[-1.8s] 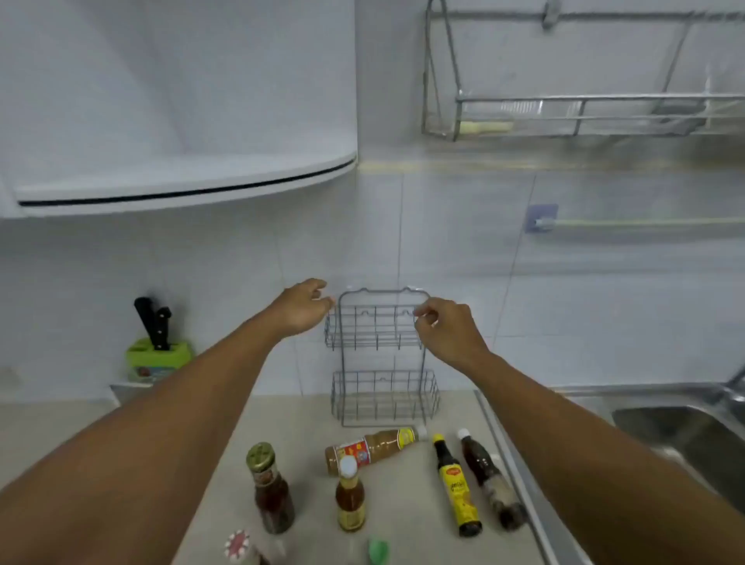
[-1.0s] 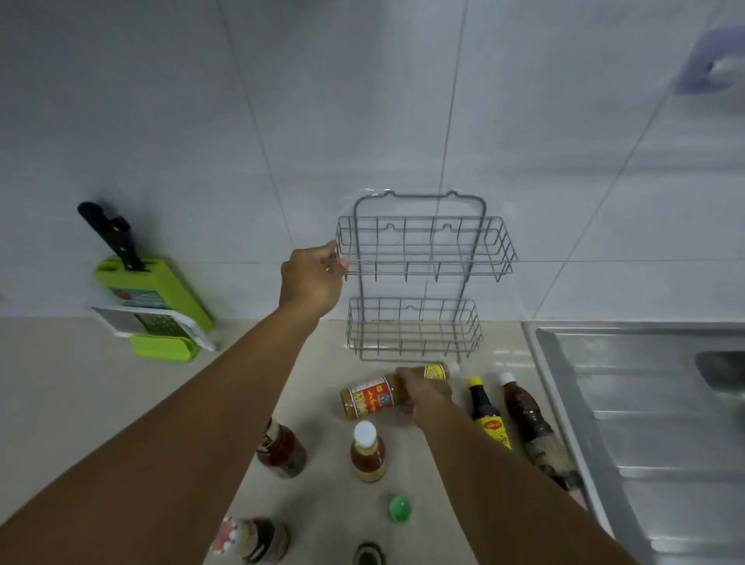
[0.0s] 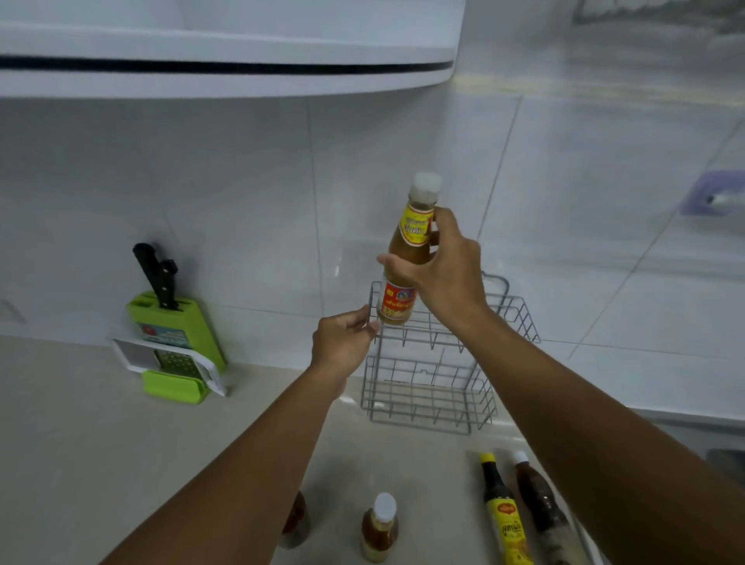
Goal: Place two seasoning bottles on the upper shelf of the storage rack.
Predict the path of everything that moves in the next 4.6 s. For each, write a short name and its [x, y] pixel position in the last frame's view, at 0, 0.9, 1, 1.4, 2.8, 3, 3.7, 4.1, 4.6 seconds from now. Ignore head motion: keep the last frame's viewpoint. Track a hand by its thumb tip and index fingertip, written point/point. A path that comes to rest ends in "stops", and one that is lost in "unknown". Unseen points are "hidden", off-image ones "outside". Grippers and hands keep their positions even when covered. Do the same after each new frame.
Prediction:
tall tan sauce bottle with white cap: [410, 250] [391, 274] stops
Maggi bottle with yellow cap: [504, 516] [504, 516] [504, 516] [504, 516] [496, 262] [467, 258] [441, 288] [435, 293] [430, 299]
dark brown sauce bottle with white cap: [545, 513] [545, 513] [545, 513] [545, 513] [571, 269] [518, 258] [475, 292] [464, 293] [457, 293]
left hand: [378, 320]/[366, 308] [372, 341]/[356, 324] [375, 359]/[363, 353] [499, 402]/[490, 404] [524, 280]/[499, 230] [487, 272]/[467, 229] [465, 281]/[447, 266] [453, 265]/[435, 272] [445, 267]/[433, 279]
right hand: [380, 255]/[420, 215] [364, 298]/[397, 268] [372, 308]/[403, 269] [517, 371]/[515, 361] [550, 298]/[572, 270] [504, 287]/[518, 259] [473, 321]/[475, 283] [462, 321]/[464, 288] [454, 322]/[457, 289]

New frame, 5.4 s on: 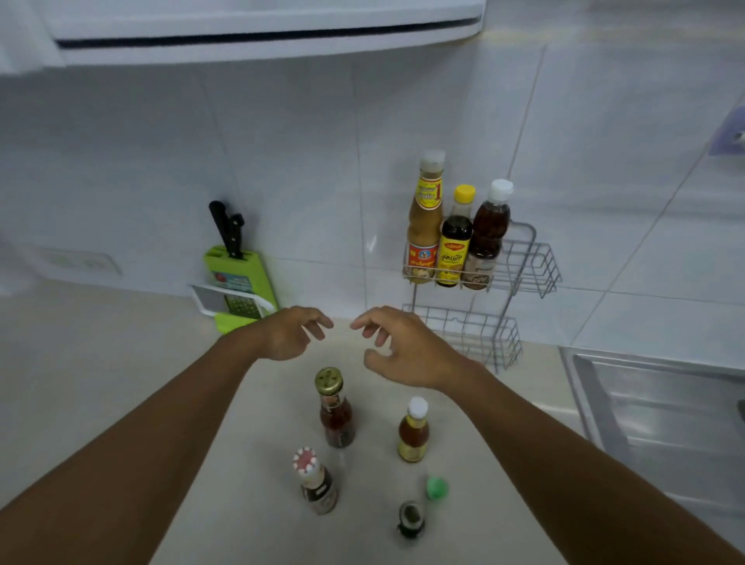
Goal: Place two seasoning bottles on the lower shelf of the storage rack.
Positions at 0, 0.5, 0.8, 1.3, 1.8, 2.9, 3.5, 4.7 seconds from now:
red sauce bottle with gold cap: [335, 411] [326, 412] [325, 392] [326, 323] [367, 304] [420, 306] [404, 315] [410, 314]
left hand: [301, 341]/[330, 331] [338, 448]/[339, 432] [329, 420]/[339, 405] [335, 352]/[336, 332] [373, 314]/[374, 294] [315, 417]/[331, 393] [329, 413]/[336, 394] [374, 408]/[399, 382]
right hand: [366, 355]/[354, 329] [326, 391]/[319, 375] [352, 367]/[320, 349] [348, 273]/[355, 275] [416, 249]/[410, 285] [413, 322]/[419, 301] [403, 309]/[412, 299] [408, 429]/[404, 413]

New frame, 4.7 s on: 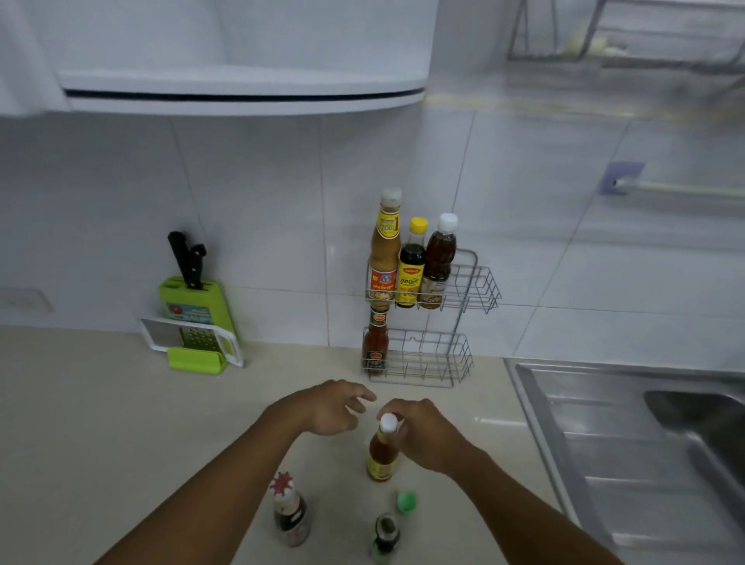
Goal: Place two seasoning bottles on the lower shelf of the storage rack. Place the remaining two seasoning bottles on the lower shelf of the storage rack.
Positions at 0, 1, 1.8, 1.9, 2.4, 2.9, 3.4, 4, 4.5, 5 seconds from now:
small chili sauce bottle with white cap and yellow label: [383, 450] [436, 351] [433, 350] [429, 347] [411, 336] [400, 344] stops
small dark bottle with green label: [385, 537] [385, 537] [385, 537] [385, 537] [385, 537] [385, 537] [385, 537] [385, 537] [383, 541] [422, 481]
green bottle cap: [406, 501] [406, 501] [406, 501] [406, 501] [406, 501] [406, 501] [406, 501] [406, 501] [422, 525] [451, 459]
left hand: [351, 422]/[372, 396] [445, 374]/[441, 346] [422, 388]/[413, 334] [393, 378]/[387, 340] [362, 366]/[360, 356] [360, 366]/[374, 362] [360, 367]/[371, 358] [375, 454]/[402, 423] [408, 562]/[399, 532] [430, 506]/[420, 486]
right hand: [384, 439]/[379, 425] [469, 306]/[468, 329] [435, 333]/[434, 330] [436, 332]/[439, 328] [405, 336]/[415, 326] [391, 334]/[405, 329] [395, 354]/[408, 332] [420, 498]/[398, 457] [419, 549]/[414, 509] [459, 473]/[435, 442]

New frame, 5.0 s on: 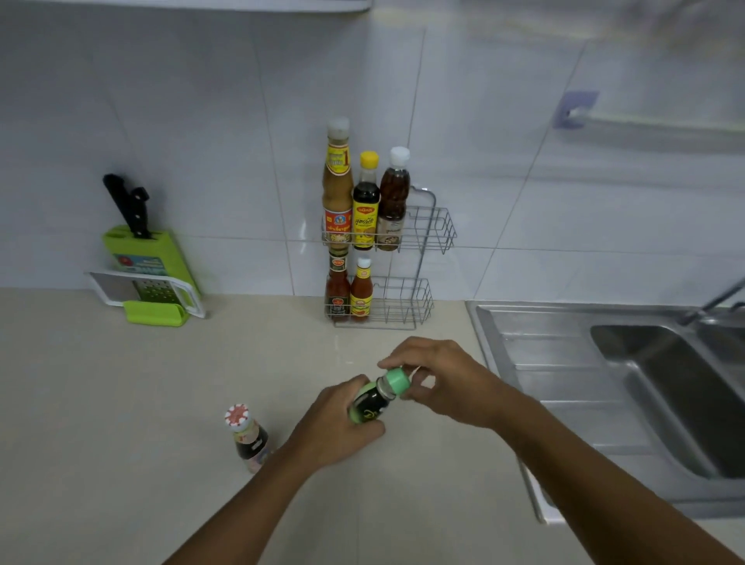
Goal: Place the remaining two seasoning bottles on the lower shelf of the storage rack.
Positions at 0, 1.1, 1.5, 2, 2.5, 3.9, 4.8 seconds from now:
small dark bottle with green label: [370, 402] [401, 368] [399, 371] [405, 312] [401, 280] [381, 300] [381, 300]
green bottle cap: [397, 381] [431, 353] [426, 324] [422, 296] [420, 269] [384, 280] [384, 280]
dark sauce bottle with red-and-white cap: [249, 440] [249, 440] [249, 440] [249, 440] [249, 440] [249, 440] [281, 416]
left hand: [377, 422]/[369, 407] [411, 393]/[401, 377] [429, 387]/[422, 383] [424, 326]/[410, 308] [334, 301]/[325, 295] [233, 388]/[259, 373] [288, 454]/[298, 436]
right hand: [403, 392]/[381, 366] [399, 311]/[441, 355] [414, 304]/[391, 308] [408, 276]/[405, 288] [401, 274]/[410, 274] [348, 353]/[328, 334] [312, 350]/[311, 353]

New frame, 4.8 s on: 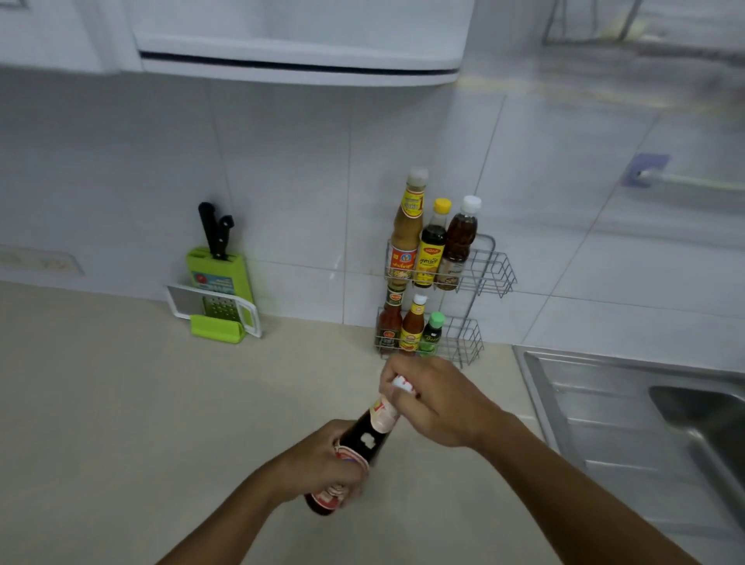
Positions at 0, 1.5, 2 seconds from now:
dark sauce bottle with red-and-white cap: [360, 445] [490, 320] [470, 316]
left hand: [359, 484]/[369, 468] [423, 362]/[402, 335] [396, 350]/[382, 324]
right hand: [393, 383]/[391, 386] [490, 318]/[494, 315] [466, 324]/[471, 314]

